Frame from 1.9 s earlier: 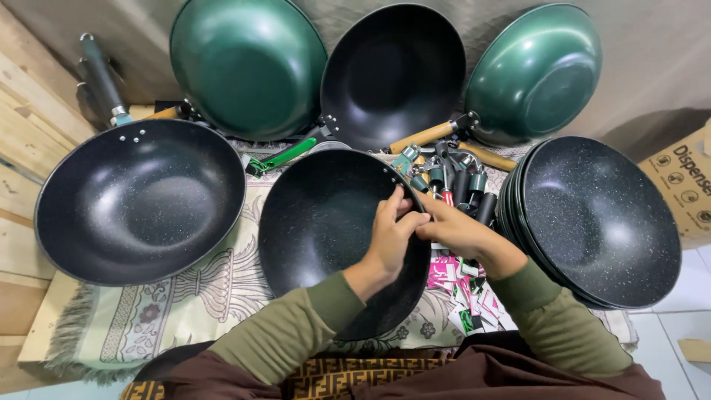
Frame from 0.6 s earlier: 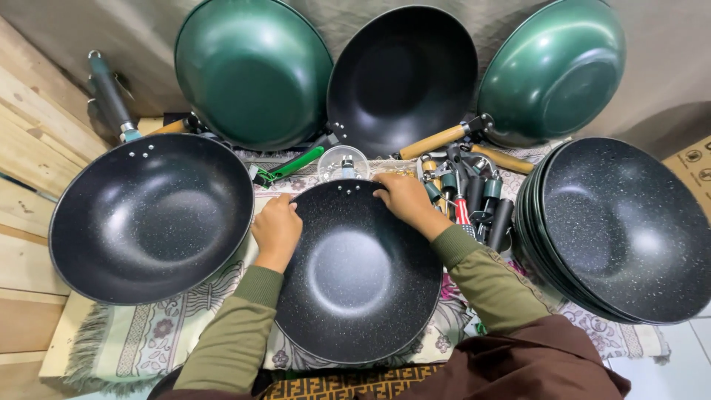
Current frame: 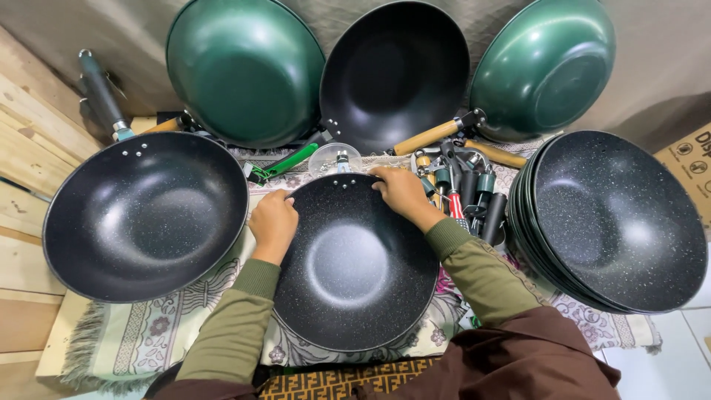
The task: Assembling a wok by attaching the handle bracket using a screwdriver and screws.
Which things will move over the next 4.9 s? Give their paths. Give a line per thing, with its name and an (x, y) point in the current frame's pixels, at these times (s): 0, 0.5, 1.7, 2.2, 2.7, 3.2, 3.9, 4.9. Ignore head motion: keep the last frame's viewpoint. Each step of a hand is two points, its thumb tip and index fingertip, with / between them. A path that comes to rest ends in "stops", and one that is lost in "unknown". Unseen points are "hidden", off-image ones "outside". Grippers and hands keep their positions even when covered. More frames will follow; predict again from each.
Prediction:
red and white handled screwdriver: (454, 203) hidden (432, 185) (338, 218) (332, 221) (329, 220) (332, 222) (337, 223)
left hand: (287, 200)/(287, 198) (390, 203)/(392, 189) (432, 201)/(420, 184) (331, 227)/(332, 217) (324, 233)/(325, 220) (321, 234)/(321, 220) (333, 243)/(325, 226) (335, 243)/(329, 232)
right hand: (375, 186)/(372, 174) (417, 178)/(420, 167) (430, 196)/(443, 181) (333, 235)/(347, 217) (326, 233)/(338, 221) (325, 233)/(337, 220) (329, 232)/(339, 221) (332, 238)/(336, 240)

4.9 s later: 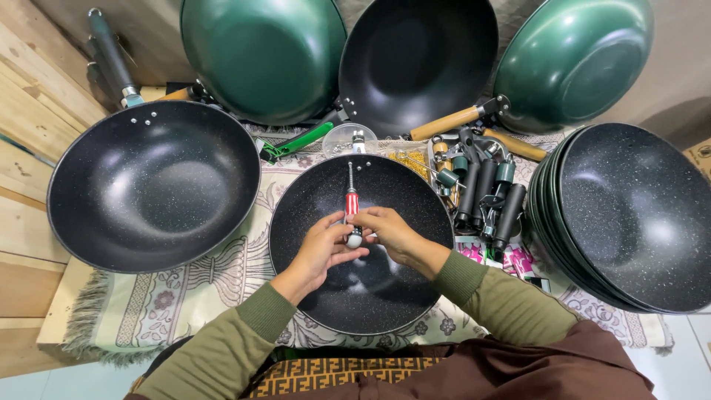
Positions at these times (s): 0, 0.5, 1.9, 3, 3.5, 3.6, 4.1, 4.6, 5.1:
right hand: (346, 219)/(350, 221) (348, 216)/(350, 221) (346, 216)/(347, 218) (347, 221)/(352, 224) (354, 212)/(360, 227) (357, 214)/(363, 231) (363, 221)/(359, 224) (355, 219)/(356, 219) (354, 216)/(354, 216)

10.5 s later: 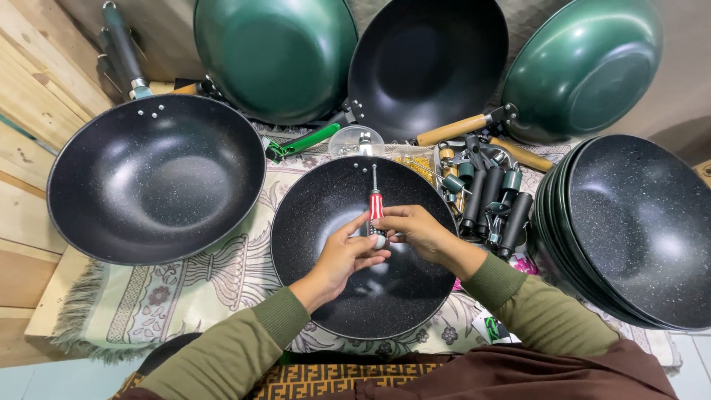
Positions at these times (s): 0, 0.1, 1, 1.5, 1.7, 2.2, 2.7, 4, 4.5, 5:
red and white handled screwdriver: (375, 206) (376, 203) (374, 205) (371, 209) (371, 208) (369, 210) (368, 210) (372, 209) (414, 193) (493, 180)
left hand: (374, 234)/(366, 211) (376, 235)/(365, 211) (372, 232)/(364, 210) (372, 226)/(365, 209) (369, 227)/(362, 210) (367, 232)/(359, 213) (366, 231)/(358, 213) (374, 239)/(362, 216) (412, 239)/(403, 198) (485, 215)/(483, 182)
right hand: (372, 223)/(373, 216) (370, 220)/(371, 215) (371, 222)/(372, 213) (366, 226)/(369, 216) (364, 227)/(368, 216) (364, 228)/(367, 217) (364, 228)/(367, 217) (365, 227)/(366, 222) (405, 208)/(406, 207) (485, 193)/(495, 200)

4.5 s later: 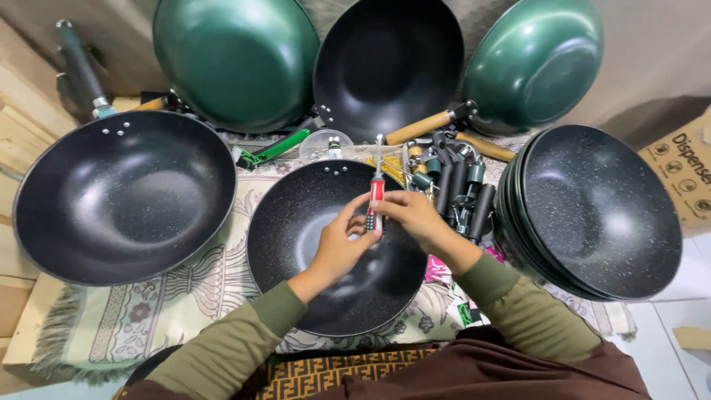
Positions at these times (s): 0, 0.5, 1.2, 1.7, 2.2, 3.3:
black speckled wok with metal bracket: (337, 247) (337, 247) (337, 247) (337, 247) (338, 243) (318, 264)
red and white handled screwdriver: (377, 189) (452, 171) (448, 185) (446, 184) hidden hidden
left hand: (378, 235)/(366, 195) (447, 205)/(443, 174) (441, 211)/(441, 194) (441, 210)/(438, 186) (367, 170)/(348, 137) (407, 203)/(400, 183)
right hand: (368, 204)/(370, 203) (445, 183)/(456, 189) (445, 192)/(457, 201) (441, 193)/(454, 195) (406, 192)/(407, 176) (409, 196)/(406, 183)

